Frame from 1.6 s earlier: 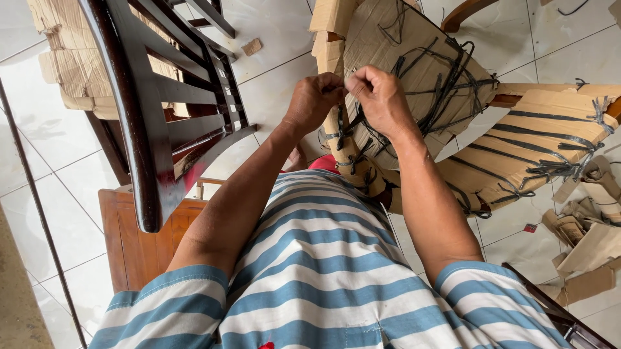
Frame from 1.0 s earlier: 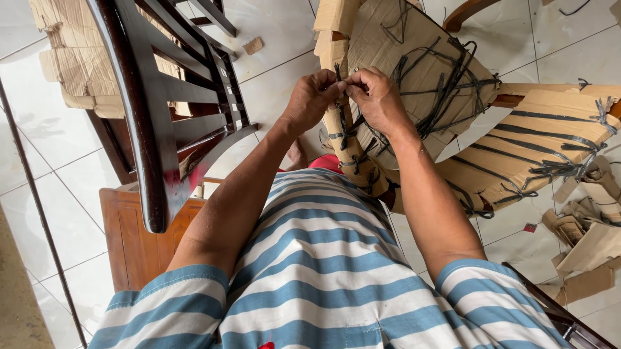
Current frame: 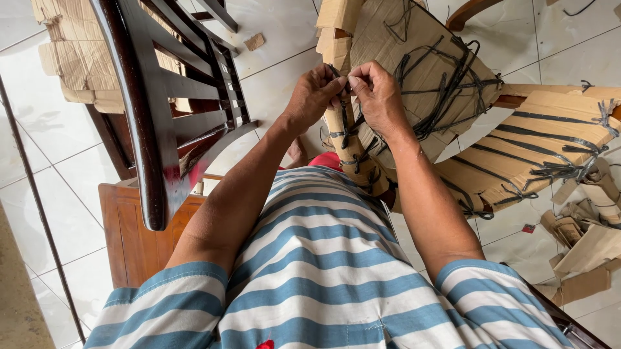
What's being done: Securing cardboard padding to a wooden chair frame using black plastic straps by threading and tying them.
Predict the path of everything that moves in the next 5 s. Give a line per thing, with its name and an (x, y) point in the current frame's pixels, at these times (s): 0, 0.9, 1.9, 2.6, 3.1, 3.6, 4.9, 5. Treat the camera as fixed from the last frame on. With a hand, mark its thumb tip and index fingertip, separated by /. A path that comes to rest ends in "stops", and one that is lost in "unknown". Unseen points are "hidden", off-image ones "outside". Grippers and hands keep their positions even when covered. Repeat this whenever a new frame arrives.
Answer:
black plastic strap: (345, 83) (335, 92) (359, 93) (347, 88) (352, 89) (356, 88) (358, 74) (357, 75)
left hand: (345, 79)/(337, 86) (319, 89)/(316, 97) (364, 83)/(362, 88) (333, 95)/(332, 75) (346, 78)/(344, 79) (354, 72)/(345, 83) stops
right hand: (352, 77)/(352, 80) (348, 73)/(345, 83) (362, 99)/(356, 92) (364, 81)/(364, 85) (358, 85)/(357, 91) (360, 88)/(358, 95) (358, 88)/(359, 81) (360, 87)/(360, 86)

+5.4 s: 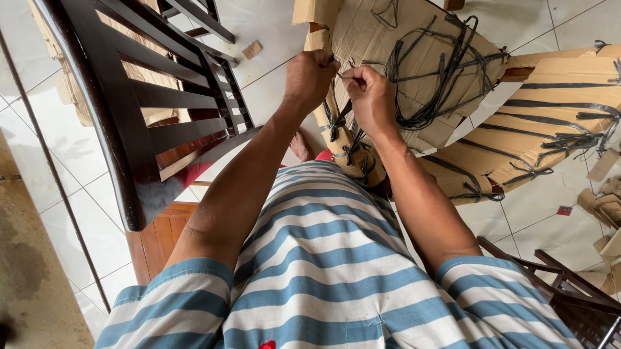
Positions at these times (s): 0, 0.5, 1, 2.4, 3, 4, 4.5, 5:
black plastic strap: (338, 72) (334, 72) (335, 74) (328, 79) stops
left hand: (336, 64)/(318, 75) (318, 70)/(330, 66) (317, 75)/(324, 63) (312, 86)/(315, 67) (310, 96)/(310, 80) (316, 84)/(323, 80) stops
right hand: (345, 82)/(343, 80) (340, 85)/(335, 79) (337, 86)/(334, 80) (336, 71)/(334, 81) (337, 71)/(334, 84) (331, 83)/(336, 76) (334, 83)/(341, 67) (334, 82)/(341, 65)

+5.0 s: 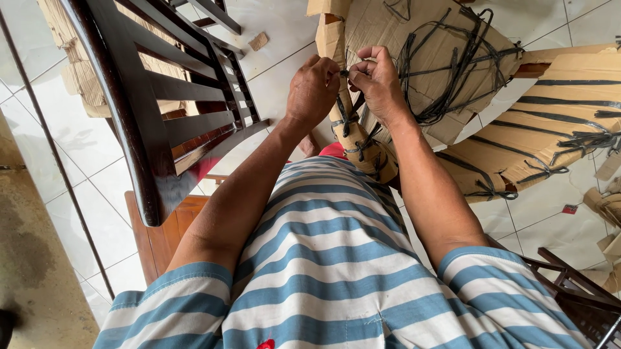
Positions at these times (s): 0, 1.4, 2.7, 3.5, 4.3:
right hand: (351, 73)/(358, 56) (353, 78)/(358, 53) (353, 79)/(356, 61) (350, 73)/(349, 73) (348, 59)/(349, 63)

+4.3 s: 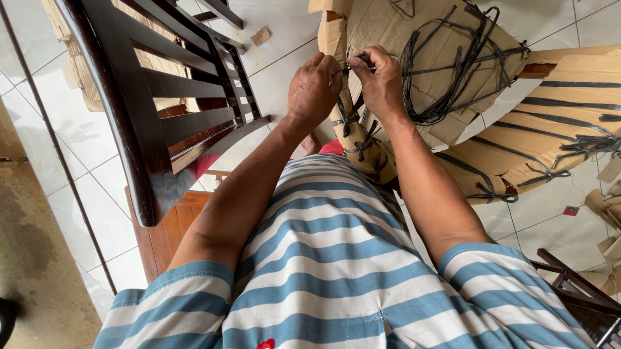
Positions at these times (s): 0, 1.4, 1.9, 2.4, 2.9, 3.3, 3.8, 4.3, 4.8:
black plastic strap: (346, 68) (351, 82) stops
black plastic strap: hidden hidden hidden (408, 107) (451, 65) (536, 28) (554, 46) (546, 53) (528, 58)
left hand: (335, 71)/(334, 74) (334, 61)/(310, 27) (339, 63)/(315, 26) (343, 62)/(319, 22) (345, 60)/(322, 20) (346, 56)/(321, 22) (344, 57)/(320, 26) (344, 59)/(319, 33) (343, 66)/(321, 36)
right hand: (349, 58)/(350, 62) (448, 107)/(441, 105) (423, 112)/(414, 111) (406, 109)/(409, 107) (446, 63)/(444, 64) (556, 14)/(552, 15) (562, 45)/(565, 45) (548, 72)/(540, 70) (530, 71)/(523, 71)

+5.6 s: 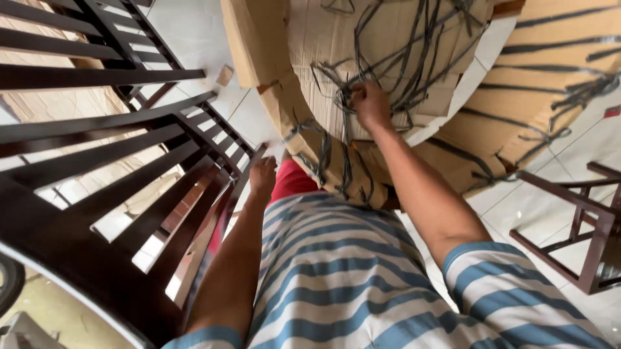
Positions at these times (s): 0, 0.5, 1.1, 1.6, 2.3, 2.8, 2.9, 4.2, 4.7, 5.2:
black plastic strap: (351, 89) (307, 97) (293, 110) (291, 108) (292, 104) (294, 112) (291, 114) (273, 102) (269, 108) (267, 106)
left hand: (271, 157)/(276, 162) (283, 150)/(284, 150) (297, 115)/(302, 116) (293, 101)/(303, 103) (245, 115)/(257, 113) (242, 111)/(256, 111) (254, 102)/(264, 102) (268, 113)/(277, 93) (261, 116)/(253, 109) (268, 116)/(270, 118)
right hand: (360, 92)/(353, 86) (317, 98)/(313, 96) (297, 108)/(296, 110) (312, 110)/(313, 115) (333, 91)/(334, 96) (332, 87)/(335, 92) (317, 91)/(320, 99) (268, 95)/(268, 86) (273, 113)/(272, 109) (269, 110)/(271, 113)

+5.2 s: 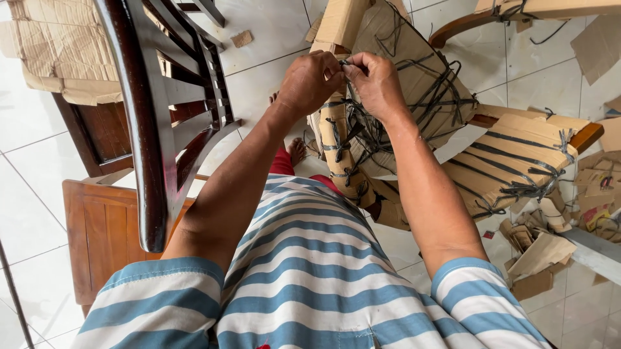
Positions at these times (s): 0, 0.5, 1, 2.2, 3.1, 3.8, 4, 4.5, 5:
black plastic strap: (343, 64) (332, 68) (335, 75) (355, 72) (354, 55) (352, 55) (351, 56) (354, 58) (356, 58)
left hand: (338, 73)/(337, 76) (309, 70)/(313, 72) (309, 68)/(305, 68) (352, 60)/(353, 68) (355, 60)/(352, 66) (349, 54)/(335, 66) (352, 54)/(340, 67) (351, 51)/(335, 64) (358, 47)/(347, 53)
right hand: (344, 68)/(342, 72) (355, 75)/(354, 76) (366, 83)/(363, 89) (374, 80)/(373, 88) (367, 58)/(363, 48) (358, 66)/(356, 56) (356, 64)/(356, 68) (357, 64)/(359, 59) (357, 64)/(361, 63)

